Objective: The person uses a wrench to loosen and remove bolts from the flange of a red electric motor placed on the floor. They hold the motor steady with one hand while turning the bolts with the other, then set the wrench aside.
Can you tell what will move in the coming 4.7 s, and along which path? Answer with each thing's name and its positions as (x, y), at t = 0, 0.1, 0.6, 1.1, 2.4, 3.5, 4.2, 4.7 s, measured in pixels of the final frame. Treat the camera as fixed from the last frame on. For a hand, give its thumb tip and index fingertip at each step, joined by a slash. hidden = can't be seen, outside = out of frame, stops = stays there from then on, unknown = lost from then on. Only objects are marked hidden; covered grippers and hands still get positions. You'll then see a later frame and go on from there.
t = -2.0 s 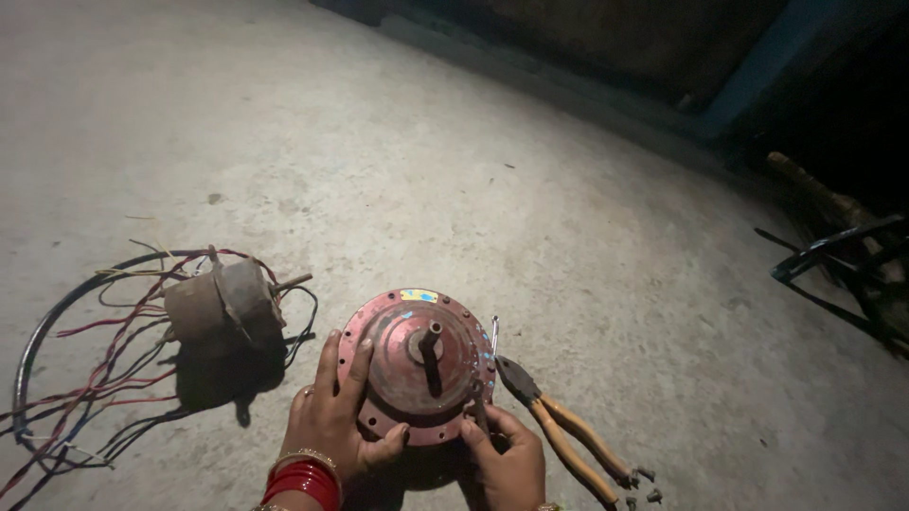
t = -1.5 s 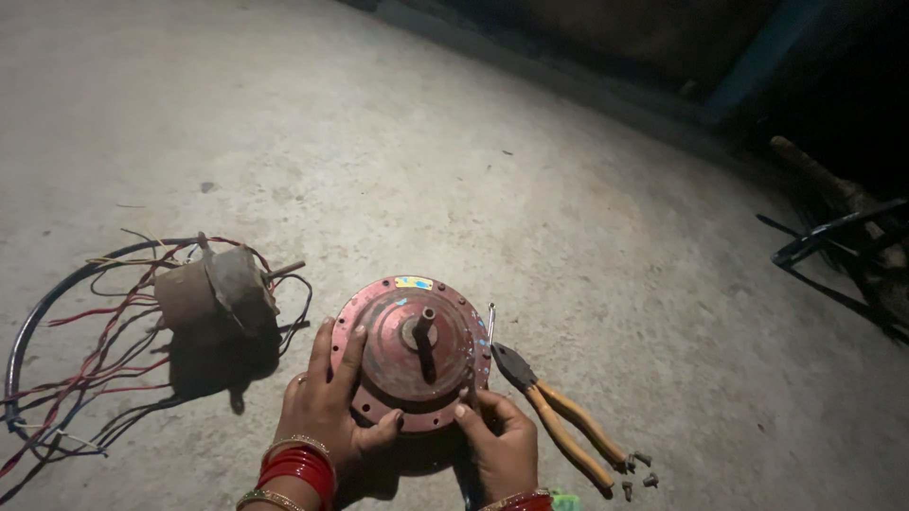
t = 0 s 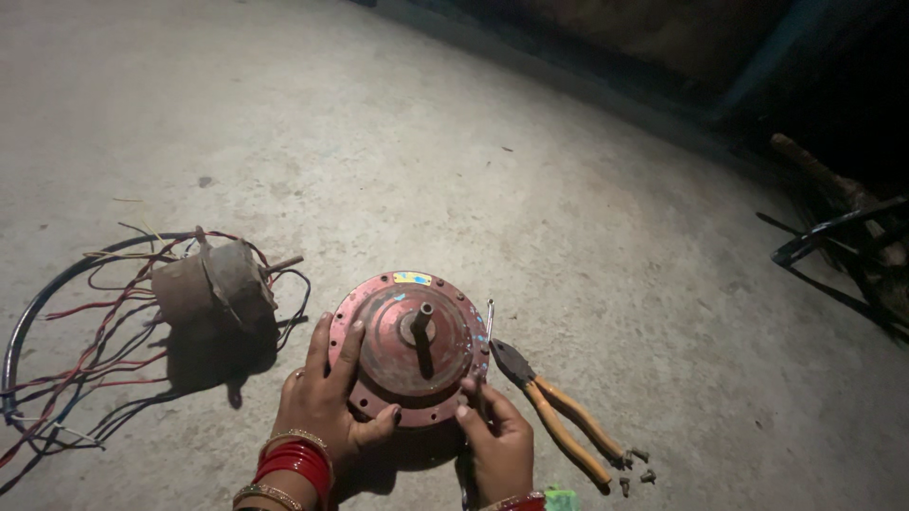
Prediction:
right hand: (460, 411)/(465, 390) (457, 408)/(466, 393) (454, 409)/(470, 396) (464, 412)/(471, 390) (457, 410)/(470, 397) (457, 410)/(468, 398) (460, 412)/(465, 397) (500, 411)/(488, 396)

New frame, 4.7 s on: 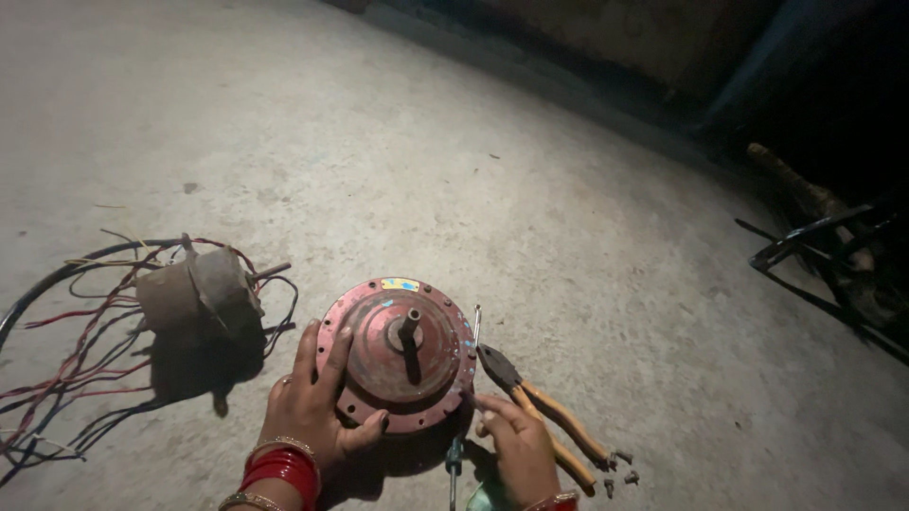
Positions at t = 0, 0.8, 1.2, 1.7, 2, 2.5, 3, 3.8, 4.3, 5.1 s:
small metal open-end wrench: (473, 413) (474, 431) (459, 438) (414, 455) (467, 431) (468, 432) (448, 441) (466, 431) (470, 431) (441, 445)
right hand: (488, 417)/(477, 402) (480, 435)/(473, 434) (460, 445)/(451, 460) (421, 434)/(407, 436) (468, 454)/(453, 443) (472, 442)/(460, 440) (443, 446)/(432, 455) (474, 441)/(467, 437) (478, 438)/(467, 444) (437, 443)/(423, 453)

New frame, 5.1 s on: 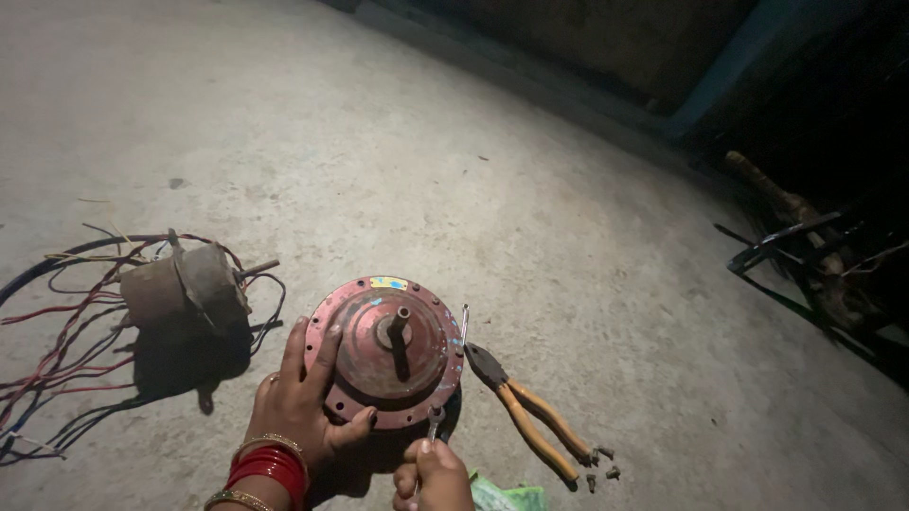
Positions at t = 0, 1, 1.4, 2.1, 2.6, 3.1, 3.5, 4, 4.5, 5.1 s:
small metal open-end wrench: (429, 443) (461, 429) (459, 428) (446, 435) (422, 446) (433, 432) (467, 421) (465, 431) (459, 431) (440, 434)
right hand: (425, 441)/(411, 451) (469, 434)/(455, 429) (464, 432)/(447, 436) (447, 443)/(436, 456) (422, 438)/(404, 441) (426, 458)/(417, 433) (476, 439)/(469, 445) (476, 442)/(476, 461) (466, 442)/(459, 455) (437, 443)/(425, 461)

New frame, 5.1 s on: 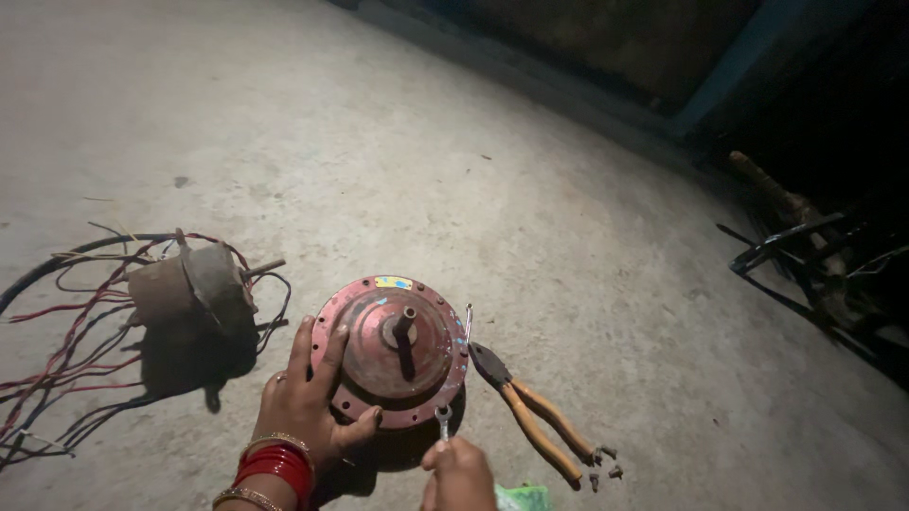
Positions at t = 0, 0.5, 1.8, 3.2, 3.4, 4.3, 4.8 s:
small metal open-end wrench: (445, 433) (441, 431) (464, 410) (423, 454) (397, 443) (465, 422) (458, 415)
right hand: (441, 442)/(429, 460) (435, 442)/(422, 461) (447, 418)/(455, 387) (421, 429)/(409, 438) (421, 412)/(403, 419) (479, 426)/(469, 433) (470, 416)/(464, 443)

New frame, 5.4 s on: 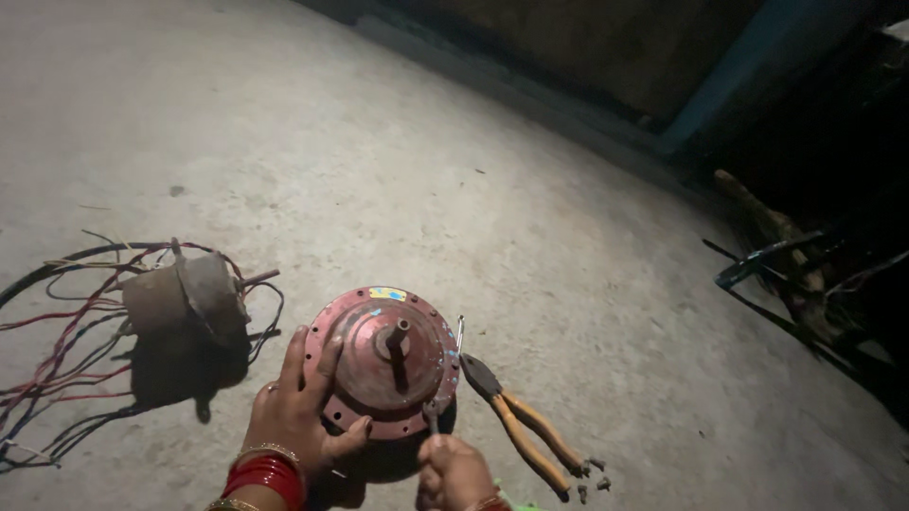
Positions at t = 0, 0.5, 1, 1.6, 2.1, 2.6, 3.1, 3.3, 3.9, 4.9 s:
small metal open-end wrench: (433, 427) (446, 413) (457, 436) (459, 429) (458, 423) (451, 436) (441, 441) (445, 438) (449, 404) (454, 415)
right hand: (434, 442)/(426, 457) (448, 421)/(430, 419) (468, 438)/(466, 462) (466, 431)/(468, 452) (465, 423)/(470, 445) (458, 441)/(461, 466) (443, 451)/(436, 473) (455, 450)/(453, 472) (473, 405)/(472, 413) (465, 418)/(465, 429)

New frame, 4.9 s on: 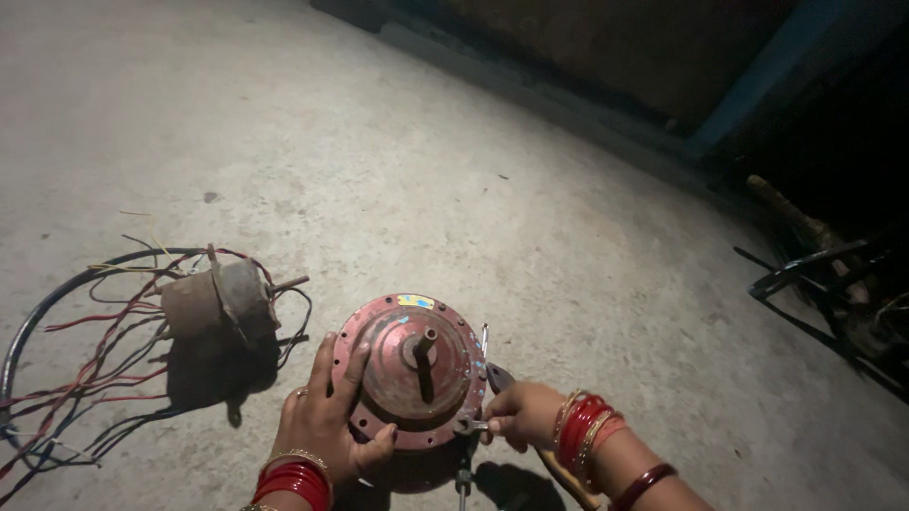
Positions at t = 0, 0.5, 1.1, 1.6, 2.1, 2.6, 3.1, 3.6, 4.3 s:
small metal open-end wrench: (480, 426) (460, 450) (465, 451) (498, 431) (477, 428) (466, 450) (459, 452) (486, 408) (475, 431)
right hand: (491, 430)/(492, 441) (464, 461)/(452, 478) (469, 459)/(463, 478) (507, 433)/(510, 452) (485, 432)/(492, 450) (471, 458)/(465, 477) (458, 461)/(449, 478) (494, 415)/(494, 428) (486, 438)/(492, 452)

